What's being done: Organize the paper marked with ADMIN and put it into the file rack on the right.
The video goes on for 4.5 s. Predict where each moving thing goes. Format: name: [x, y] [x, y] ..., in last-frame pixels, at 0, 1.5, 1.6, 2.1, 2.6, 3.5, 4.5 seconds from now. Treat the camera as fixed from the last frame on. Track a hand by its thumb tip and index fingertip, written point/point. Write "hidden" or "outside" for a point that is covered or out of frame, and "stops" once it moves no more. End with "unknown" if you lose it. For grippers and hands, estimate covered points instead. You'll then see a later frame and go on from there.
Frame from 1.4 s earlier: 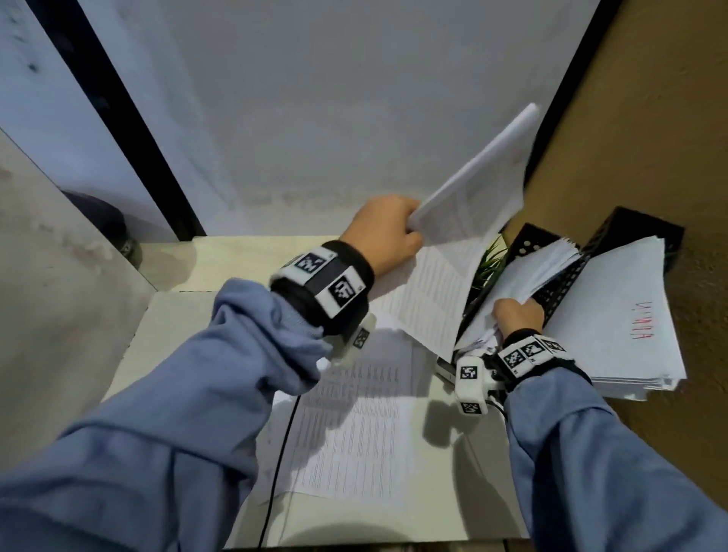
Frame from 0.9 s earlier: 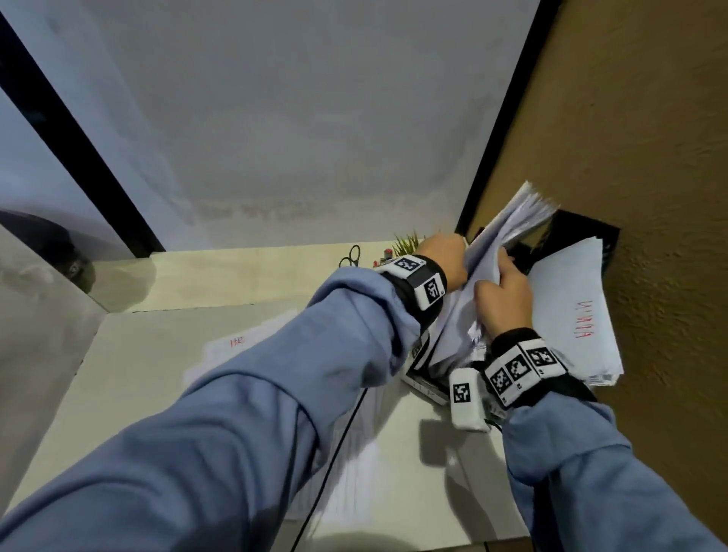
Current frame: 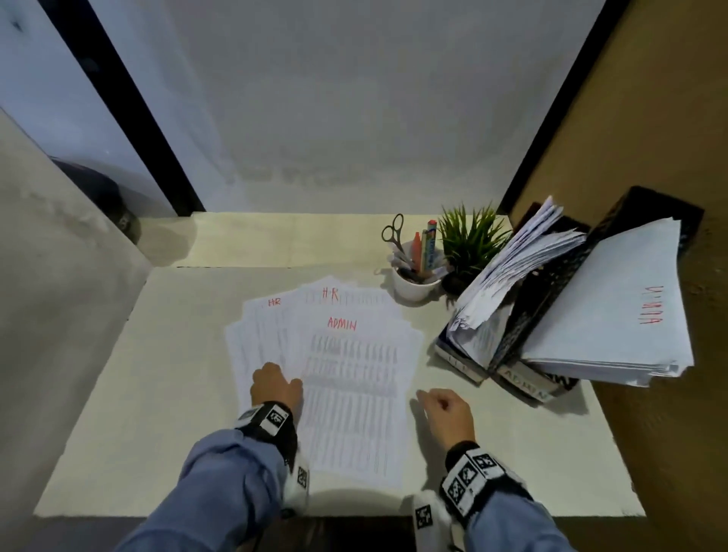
printed sheets marked ADMIN: [350, 393] [341, 390] [347, 393] [349, 393] [345, 332] [501, 220] [639, 275]
thick stack of ADMIN papers: [620, 307] [620, 307] [620, 307] [620, 307] [620, 307] [620, 307] [630, 325]
left hand: [294, 382]/[277, 372] [284, 369]/[272, 370] [283, 368]/[273, 367] [267, 383]/[282, 377] [303, 335]/[300, 333] [466, 270]/[447, 311] [550, 334]/[569, 308]
right hand: [420, 393]/[422, 398] [425, 390]/[417, 395] [423, 386]/[412, 389] [409, 397]/[405, 388] [385, 333]/[382, 324] [654, 315]/outside [665, 307]/[671, 310]

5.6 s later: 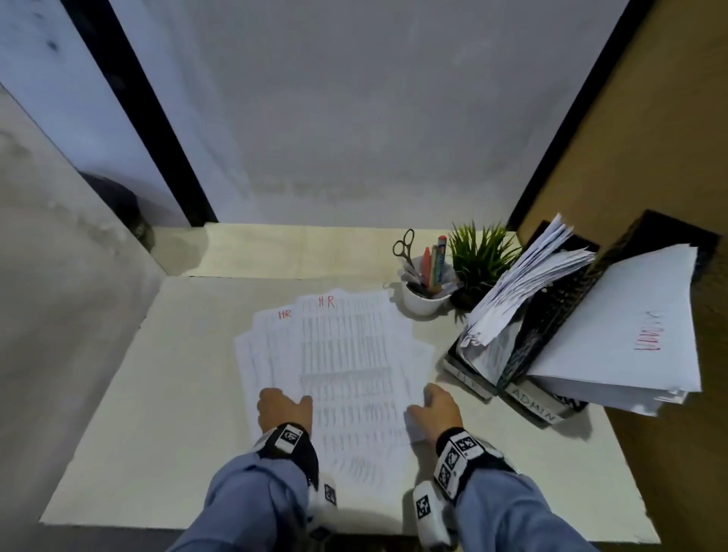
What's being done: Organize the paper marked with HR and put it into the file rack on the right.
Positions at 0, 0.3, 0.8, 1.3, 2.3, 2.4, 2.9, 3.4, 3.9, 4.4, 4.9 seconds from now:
printed sheets marked HR: [350, 381] [347, 379] [348, 398] [371, 392] [363, 410] [362, 410] [364, 396] [366, 393] [350, 351] [342, 365] [399, 217]
thick ruffled stack of HR papers: [521, 290] [521, 290] [521, 290] [521, 290] [521, 290] [521, 290] [521, 290] [521, 290] [521, 290] [521, 290] [530, 272]
left hand: [309, 400]/[281, 399] [307, 395]/[302, 396] [289, 422]/[291, 415] [285, 390]/[293, 381] [310, 384]/[312, 390] [296, 374]/[301, 379] [321, 369]/[310, 367] [297, 378]/[310, 371] [290, 332]/[305, 335] [317, 379]/[314, 370] [357, 252]/[351, 262]
right hand: [418, 409]/[419, 406] [397, 417]/[402, 402] [395, 403]/[402, 393] [421, 420]/[427, 406] [417, 405]/[416, 393] [417, 407]/[417, 398] [419, 409]/[418, 401] [416, 403]/[417, 395] [397, 355]/[397, 342] [375, 383]/[371, 371] [475, 273]/[547, 281]

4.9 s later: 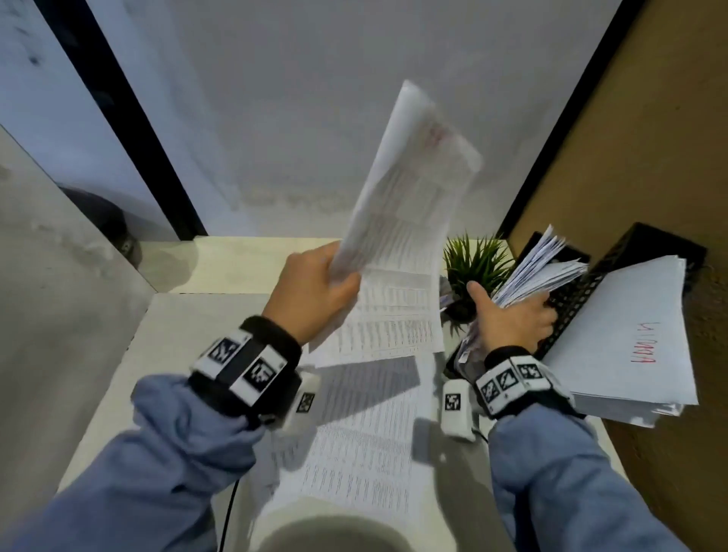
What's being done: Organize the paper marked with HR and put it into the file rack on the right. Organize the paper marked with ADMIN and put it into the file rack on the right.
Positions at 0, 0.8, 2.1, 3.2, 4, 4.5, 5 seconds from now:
printed sheets marked HR: [398, 239] [537, 277] hidden hidden hidden hidden hidden
printed sheets marked ADMIN: [364, 438] [364, 438] [369, 420] [365, 415] [395, 369] [695, 268] [680, 316]
thick ruffled stack of HR papers: [526, 285] [547, 283] [517, 298] stops
thick stack of ADMIN papers: [620, 406] [620, 406] [620, 406] [620, 406] [620, 406] [587, 398] [597, 377]
left hand: [355, 274]/[350, 285] [531, 268]/[520, 264] [324, 402]/[321, 409] [299, 397]/[309, 387] [344, 388]/[336, 410] [585, 332]/[599, 286] [586, 358]/[621, 314]
right hand: [472, 289]/[543, 295] [540, 298]/[536, 258] [406, 415]/[421, 405] [407, 400]/[408, 383] [421, 388]/[419, 380] [651, 373]/[675, 374] [640, 356]/[643, 341]

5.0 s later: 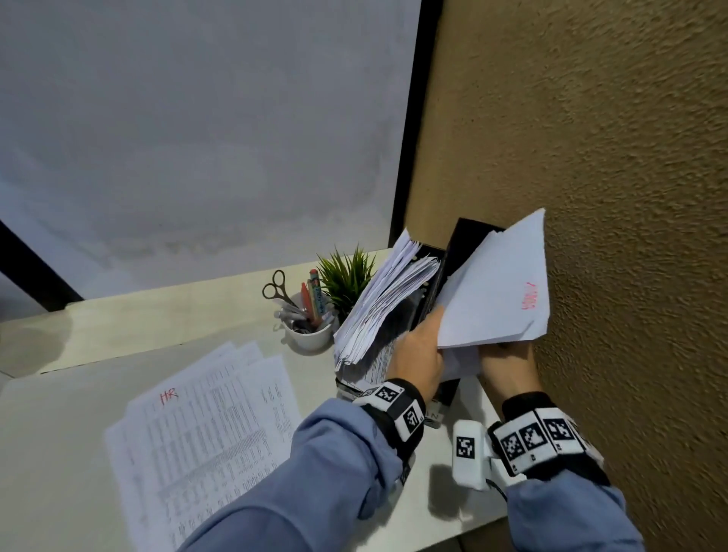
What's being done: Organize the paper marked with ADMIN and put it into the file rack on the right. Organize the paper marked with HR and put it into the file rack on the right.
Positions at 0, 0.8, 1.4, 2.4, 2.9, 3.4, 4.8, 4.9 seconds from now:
printed sheets marked ADMIN: [500, 290] [467, 315] [493, 314] stops
printed sheets marked HR: [205, 450] [205, 450] [229, 458] [264, 465] [267, 449] [241, 417] [352, 280] [367, 278]
thick ruffled stack of HR papers: [381, 302] [381, 302] [381, 302] [381, 302] [381, 302] [381, 302] [397, 288] [401, 288]
thick stack of ADMIN papers: [469, 356] [459, 374] [514, 372] stops
left hand: [427, 345]/[447, 299] [386, 375]/[392, 354] [182, 490]/[141, 492] [161, 489]/[155, 484] [188, 467]/[192, 470] [142, 408]/[166, 398] [291, 263]/[291, 274] [310, 261]/[311, 272]
right hand: [475, 332]/[478, 317] [477, 321]/[507, 282] [276, 460]/[272, 444] [294, 433]/[285, 436] [284, 452]/[296, 439] [258, 420]/[252, 403] [381, 324]/[375, 308] [383, 319]/[379, 298]

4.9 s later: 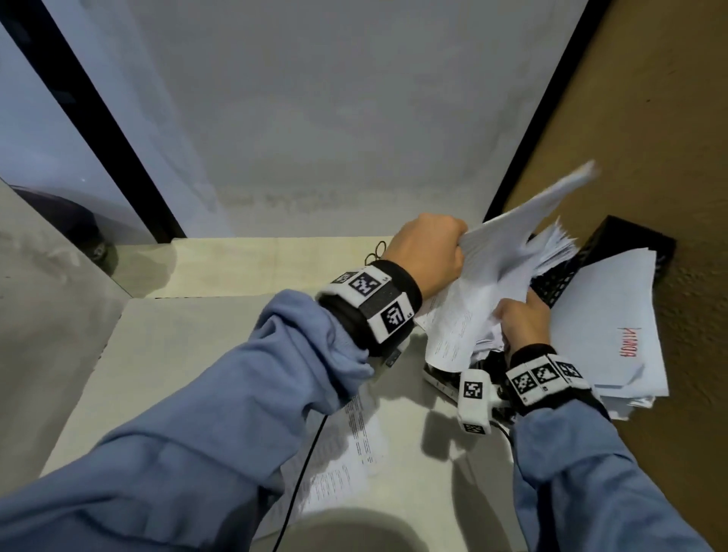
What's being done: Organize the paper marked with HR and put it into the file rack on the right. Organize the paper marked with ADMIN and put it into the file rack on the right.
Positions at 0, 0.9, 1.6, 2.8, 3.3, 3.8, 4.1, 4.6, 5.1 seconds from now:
printed sheets marked HR: [489, 267] [538, 242] [513, 290] hidden hidden hidden hidden hidden hidden
printed sheets marked ADMIN: [339, 453] [339, 453] [339, 453] [299, 423] [298, 433] [324, 433] [329, 421] [329, 428] [320, 419]
thick ruffled stack of HR papers: [521, 285] [532, 293] [526, 287] [489, 296] stops
left hand: [450, 241]/[449, 253] [506, 217]/[509, 225] [501, 299]/[488, 297] [264, 433]/[230, 438] [244, 415]/[233, 436] [252, 414]/[261, 400] [251, 411]/[261, 401] [260, 416]/[249, 411] [234, 377]/[264, 385]
right hand: [501, 315]/[499, 291] [540, 307]/[541, 289] [499, 302]/[510, 292] [338, 436]/[349, 427] [343, 430]/[338, 424] [368, 415]/[364, 409] [359, 421]/[360, 406] [358, 432]/[358, 410] [355, 414]/[361, 408]

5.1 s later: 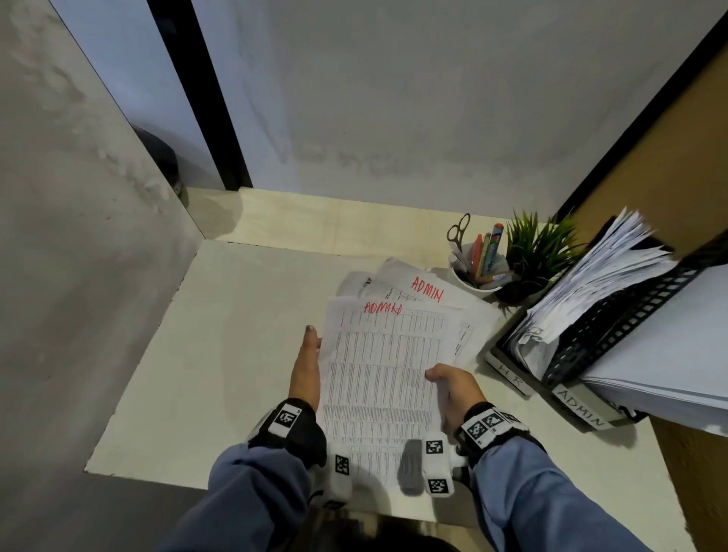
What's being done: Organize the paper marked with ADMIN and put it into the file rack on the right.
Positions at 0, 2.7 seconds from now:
printed sheets marked ADMIN: [384, 381] outside
thick stack of ADMIN papers: [668, 404] [638, 379]
left hand: [314, 327]/[336, 339] [662, 359]/[714, 313]
right hand: [421, 382]/[420, 378] outside

